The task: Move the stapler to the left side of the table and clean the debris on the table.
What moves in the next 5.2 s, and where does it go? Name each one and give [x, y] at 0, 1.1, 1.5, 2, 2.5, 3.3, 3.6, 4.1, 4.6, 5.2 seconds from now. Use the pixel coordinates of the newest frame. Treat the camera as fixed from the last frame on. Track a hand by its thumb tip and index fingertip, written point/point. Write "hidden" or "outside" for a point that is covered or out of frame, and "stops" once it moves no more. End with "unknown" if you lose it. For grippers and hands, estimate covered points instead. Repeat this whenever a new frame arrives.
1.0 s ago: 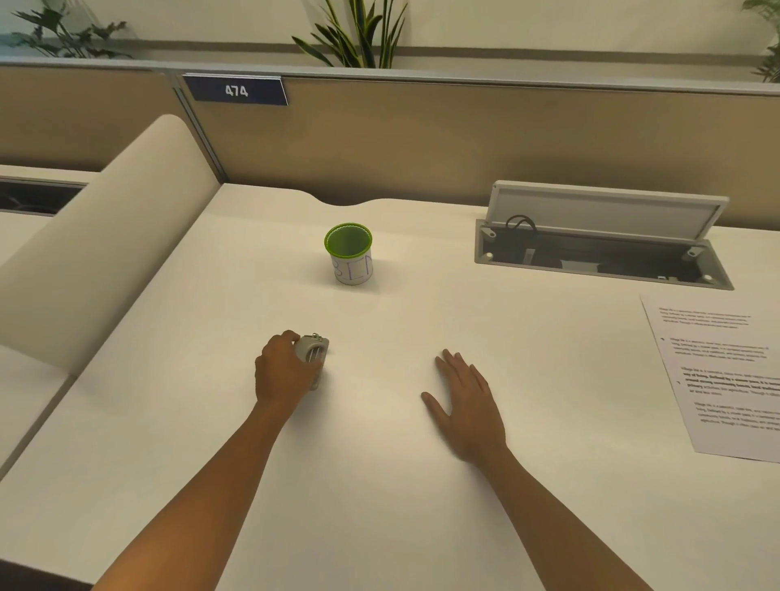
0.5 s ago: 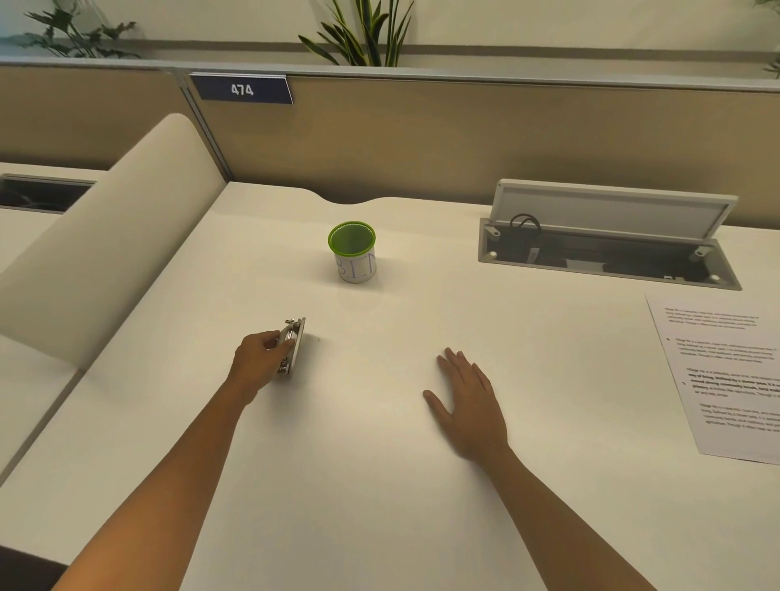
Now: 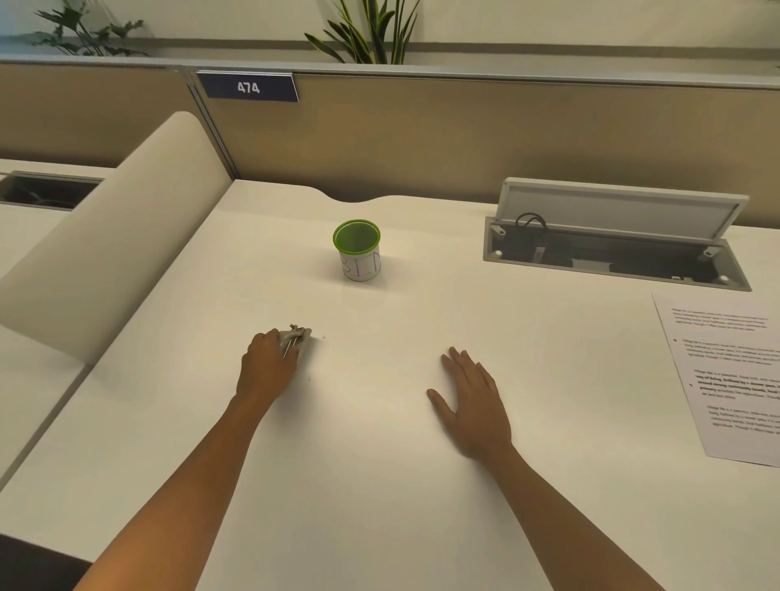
left hand: [294, 344]/[287, 350] [315, 385]/[308, 382] [309, 381]/[308, 384] [310, 380]/[313, 383] [305, 382]/[309, 384] [308, 379]/[313, 379] [309, 379]/[315, 379] [312, 376]/[316, 376] [313, 376]/[317, 377] [339, 346]/[344, 345]
right hand: [434, 388]/[445, 356] [434, 389]/[445, 356] [434, 389]/[446, 357] [433, 388]/[444, 357] [367, 362]/[367, 349] [324, 333]/[330, 336] [337, 313]/[340, 317] [371, 238]/[369, 240] [404, 287]/[405, 282] [416, 343]/[423, 317]

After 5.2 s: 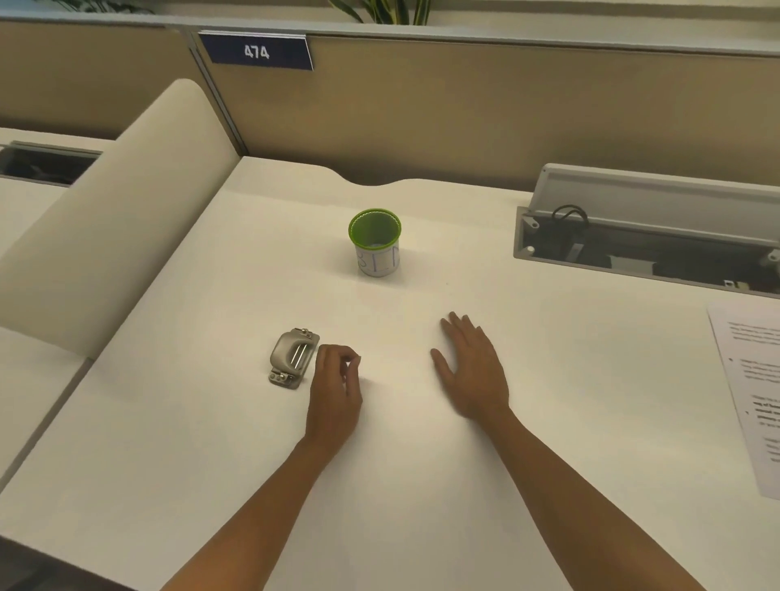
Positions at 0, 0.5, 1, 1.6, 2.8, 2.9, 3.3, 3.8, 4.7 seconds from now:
left hand: [352, 354]/[358, 355] [362, 227]/[359, 231] [368, 223]/[361, 226] [407, 326]/[384, 301] [435, 355]/[391, 295] stops
right hand: [437, 350]/[445, 321] [437, 349]/[445, 321] [437, 349]/[445, 321] [439, 344]/[446, 319] [456, 283]/[452, 282] [455, 282]/[451, 282] [461, 282]/[455, 281] [445, 234]/[438, 241] [408, 223]/[402, 221]

